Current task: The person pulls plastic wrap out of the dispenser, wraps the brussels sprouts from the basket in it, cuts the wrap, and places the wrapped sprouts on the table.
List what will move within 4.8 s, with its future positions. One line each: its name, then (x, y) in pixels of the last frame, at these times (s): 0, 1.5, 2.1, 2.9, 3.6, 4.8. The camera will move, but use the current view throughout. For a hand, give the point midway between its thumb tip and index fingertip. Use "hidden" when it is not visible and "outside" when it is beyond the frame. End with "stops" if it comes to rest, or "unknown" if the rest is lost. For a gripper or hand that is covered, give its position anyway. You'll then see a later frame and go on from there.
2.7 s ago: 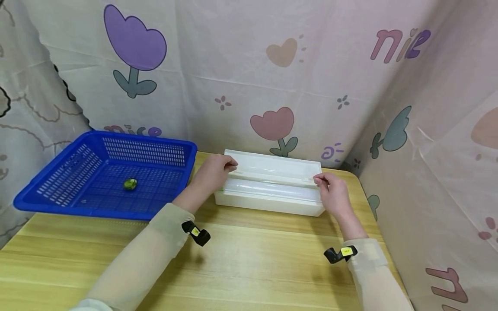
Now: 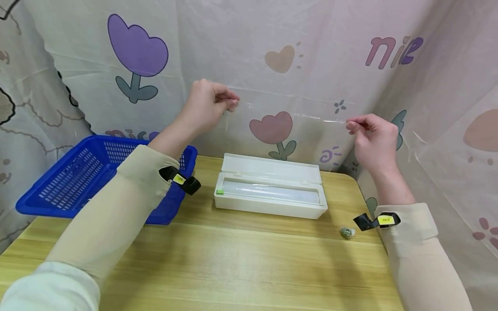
clear plastic wrap sheet: (284, 143) (287, 188) (280, 228) (270, 244) (265, 247) (265, 249)
left hand: (232, 101) (228, 194) (218, 248) (209, 284) (207, 295) (208, 288)
right hand: (347, 121) (366, 191) (346, 255) (315, 295) (305, 299) (301, 290)

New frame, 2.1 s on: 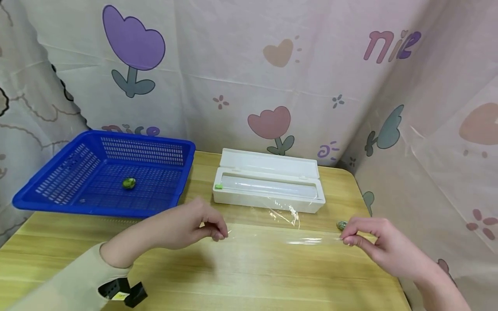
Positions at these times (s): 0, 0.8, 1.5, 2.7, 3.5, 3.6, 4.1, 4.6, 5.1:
clear plastic wrap sheet: (279, 221) (268, 237) (264, 241) (264, 242) stops
left hand: (218, 241) (208, 277) (206, 287) (208, 280) (156, 177) (148, 169) (131, 159) (127, 176) (123, 182)
right hand: (343, 247) (313, 286) (303, 290) (299, 282) stops

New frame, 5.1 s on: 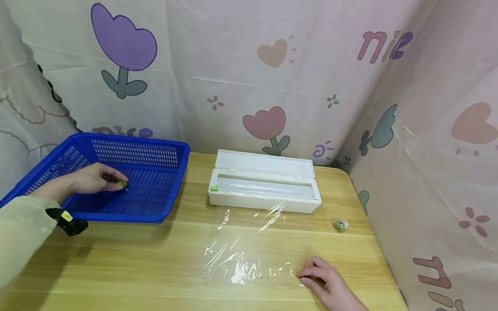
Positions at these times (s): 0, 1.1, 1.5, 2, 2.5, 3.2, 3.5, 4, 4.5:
green brussels sprout: (122, 184) (144, 171) (165, 175) (199, 194) (234, 224) (257, 256) (259, 261) stops
left hand: (115, 185) (136, 168) (157, 172) (192, 193) (230, 227) (254, 262) (258, 267) (255, 268) (208, 289)

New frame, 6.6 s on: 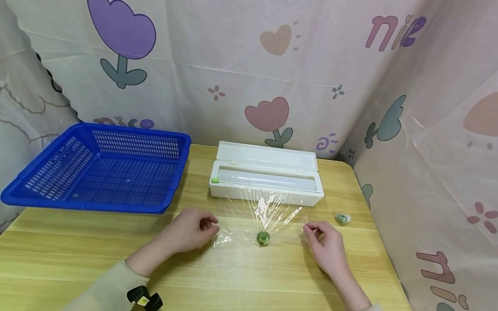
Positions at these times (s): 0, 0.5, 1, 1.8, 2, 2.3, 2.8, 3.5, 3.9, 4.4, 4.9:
green brussels sprout: (263, 238) (262, 239) (264, 236) (263, 227) (263, 226) (264, 222) (262, 217) (263, 210) stops
clear plastic wrap sheet: (263, 223) (260, 217) (262, 216) (262, 212) (262, 213) (263, 211) (263, 208) (263, 203) (262, 203) (262, 206) (262, 208)
left hand: (213, 231) (256, 241) (258, 240) (256, 230) (256, 228) (258, 225) (258, 220) (257, 212) stops
right hand: (299, 231) (261, 241) (259, 241) (260, 232) (258, 230) (259, 226) (258, 222) (258, 212) (260, 210) (258, 215) (258, 216)

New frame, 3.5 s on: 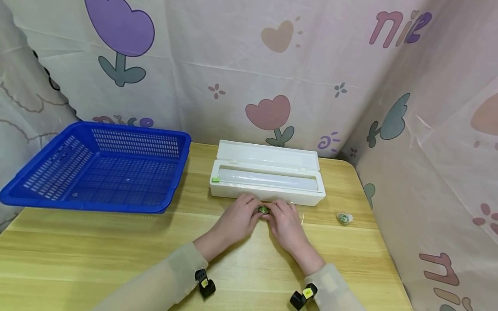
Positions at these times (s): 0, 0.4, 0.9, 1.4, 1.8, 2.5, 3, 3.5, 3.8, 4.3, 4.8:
clear plastic wrap sheet: (265, 206) (263, 206) (263, 209) (262, 212) (263, 211) (266, 214) (247, 220) stops
left hand: (258, 212) (258, 211) (256, 214) (258, 214) (258, 214) (254, 208) (221, 180) (214, 174) stops
right hand: (259, 212) (260, 210) (259, 215) (259, 216) (259, 216) (259, 216) (262, 210) (262, 210) (258, 210) (237, 193) (210, 181)

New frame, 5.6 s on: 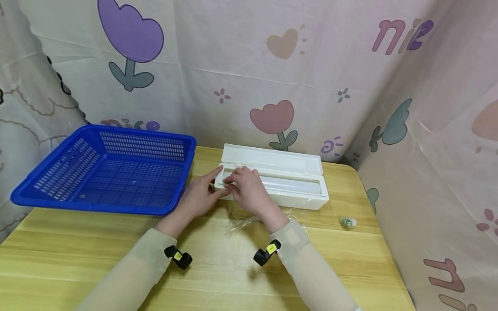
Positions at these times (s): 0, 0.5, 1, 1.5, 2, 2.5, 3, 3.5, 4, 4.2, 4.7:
green sliding cutter: (226, 184) (229, 184) (249, 185) (278, 189) (303, 192) (318, 194) (323, 195) stops
right hand: (219, 185) (224, 186) (243, 187) (274, 190) (299, 194) (315, 195) (321, 196) stops

